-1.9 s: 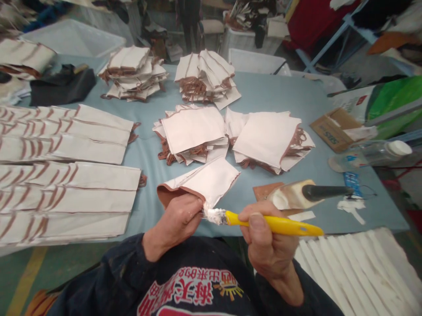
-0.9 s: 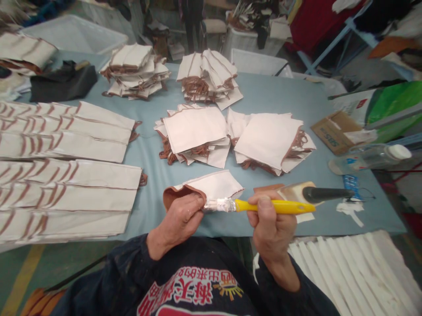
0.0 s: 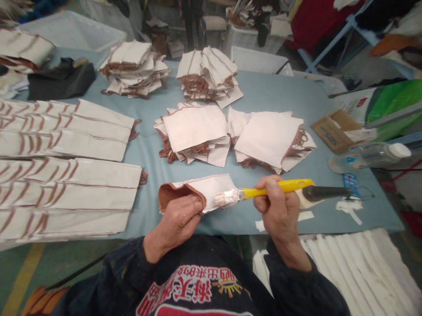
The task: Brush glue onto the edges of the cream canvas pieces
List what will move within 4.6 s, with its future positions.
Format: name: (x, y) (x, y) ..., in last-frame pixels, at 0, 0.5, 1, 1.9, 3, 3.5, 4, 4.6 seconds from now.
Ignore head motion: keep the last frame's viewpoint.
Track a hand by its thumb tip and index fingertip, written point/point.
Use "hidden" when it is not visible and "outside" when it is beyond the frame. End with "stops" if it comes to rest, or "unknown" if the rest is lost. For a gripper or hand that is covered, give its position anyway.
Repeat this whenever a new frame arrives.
yellow-handled glue brush: (262, 190) (252, 195) (272, 184) (228, 181) (259, 210) (283, 231) (266, 256) (255, 253)
cream canvas piece with brown lining: (198, 193) (197, 195) (196, 198) (210, 210) (216, 232) (214, 219) (203, 204) (202, 205)
left hand: (196, 208)/(203, 218) (194, 209)/(200, 222) (194, 212)/(200, 225) (211, 207)/(201, 219) (202, 218)/(202, 230) (199, 220)/(196, 234) (196, 222)/(200, 233) (193, 225)/(197, 237)
right hand: (270, 178)/(257, 190) (256, 179)/(247, 194) (279, 174)/(266, 183) (224, 180)/(218, 177) unknown

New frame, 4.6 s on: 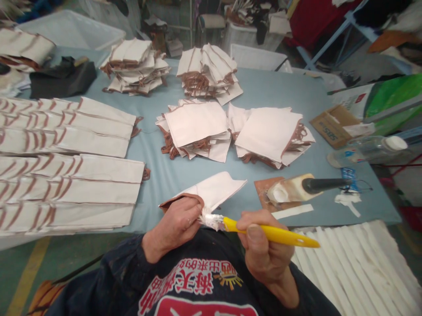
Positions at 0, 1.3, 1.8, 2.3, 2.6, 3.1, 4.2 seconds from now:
yellow-handled glue brush: (257, 232) (252, 191) (270, 201) (268, 232) (305, 251) (271, 222) (257, 176)
cream canvas piece with brown lining: (206, 194) (206, 197) (224, 207) (227, 221) (230, 213) (222, 207) (215, 200)
left hand: (197, 213)/(202, 223) (199, 216)/(203, 229) (207, 205)/(204, 212) (216, 213)/(209, 212) (214, 208)/(201, 210) (208, 207)/(210, 215) (189, 221)/(191, 205)
right hand: (249, 221)/(238, 225) (253, 178)/(248, 193) (276, 190)/(255, 198) (260, 234)/(251, 230) (284, 244)/(267, 236) (269, 220)/(251, 216) (256, 176)/(246, 172)

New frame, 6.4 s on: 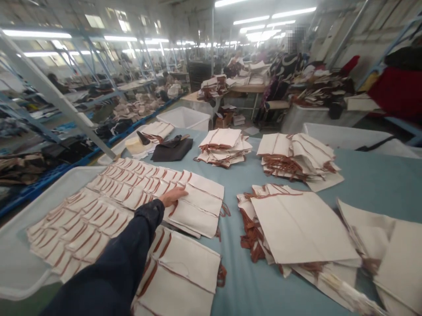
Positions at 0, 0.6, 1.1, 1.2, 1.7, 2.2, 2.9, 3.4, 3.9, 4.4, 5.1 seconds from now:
cream canvas piece with brown lining: (196, 204) (207, 203) (211, 208) stops
cream canvas piece with brown lining: (300, 226) (300, 226) (299, 219) (303, 221) outside outside hidden outside outside outside outside
left hand: (193, 191)/(193, 191) (207, 195)/(203, 189) (274, 221)/(267, 216) (277, 220)/(269, 215) outside outside outside outside outside outside outside

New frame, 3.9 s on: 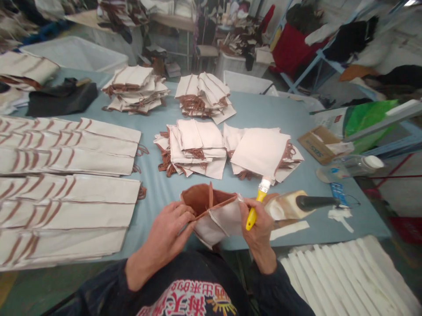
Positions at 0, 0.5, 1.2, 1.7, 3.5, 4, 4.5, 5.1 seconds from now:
yellow-handled glue brush: (257, 205) (246, 206) (230, 208) (267, 204) (260, 220) (274, 220) (277, 229) (262, 224)
cream canvas piece with brown lining: (212, 213) (196, 217) (197, 216) (202, 214) (216, 226) (203, 212) (209, 207) (210, 203)
left hand: (194, 222)/(196, 227) (182, 222)/(182, 226) (200, 219)/(198, 223) (194, 210)/(190, 216) (217, 215)/(217, 221) (203, 218)/(212, 226) (202, 219)/(207, 231) (202, 217)/(203, 230)
right hand: (242, 205)/(242, 205) (232, 207)/(231, 210) (214, 215)/(213, 218) (276, 203)/(248, 195) (247, 209)/(243, 219) (259, 211)/(252, 216) (250, 224)/(242, 232) (251, 213)/(242, 224)

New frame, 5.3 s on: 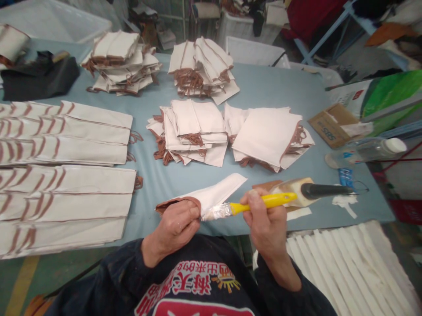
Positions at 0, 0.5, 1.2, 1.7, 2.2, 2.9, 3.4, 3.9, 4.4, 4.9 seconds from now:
yellow-handled glue brush: (249, 205) (263, 205) (261, 219) (254, 236) (296, 249) (275, 305) (275, 295) (275, 269) (263, 253) (269, 245)
cream canvas piece with brown lining: (204, 197) (203, 197) (202, 198) (204, 200) (224, 233) (218, 284) (215, 283) (218, 286) (213, 273) (212, 267)
left hand: (195, 212)/(198, 228) (193, 212)/(194, 230) (198, 216)/(204, 228) (201, 216)/(206, 226) (210, 222)/(203, 228) (219, 278)/(217, 258) (214, 277)/(212, 260) (214, 277)/(217, 257) (207, 260)/(210, 245) (202, 256)/(203, 243)
right hand: (252, 192)/(243, 210) (259, 194)/(249, 204) (249, 215)/(239, 220) (240, 223)/(232, 229) (280, 236)/(266, 238) (261, 301)/(247, 293) (262, 287)/(249, 282) (262, 268)/(248, 251) (249, 247)/(238, 239) (266, 243)/(253, 231)

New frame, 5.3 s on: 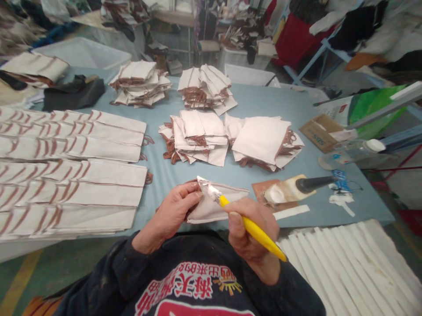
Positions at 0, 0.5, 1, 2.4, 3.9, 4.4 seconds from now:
yellow-handled glue brush: (243, 220) (251, 200) (263, 175) (225, 241) (259, 192) (259, 199)
cream canvas piece with brown lining: (214, 202) (213, 208) (228, 205) (209, 197) (215, 192) (218, 190)
left hand: (210, 194)/(210, 195) (206, 201)/(209, 200) (205, 214)/(207, 216) (204, 205)/(205, 219) (209, 198)/(219, 198) (213, 194)/(219, 194)
right hand: (231, 207)/(223, 213) (244, 201)/(235, 194) (261, 170)/(252, 168) (220, 239)/(211, 240) (255, 183)/(245, 192) (252, 197)/(243, 199)

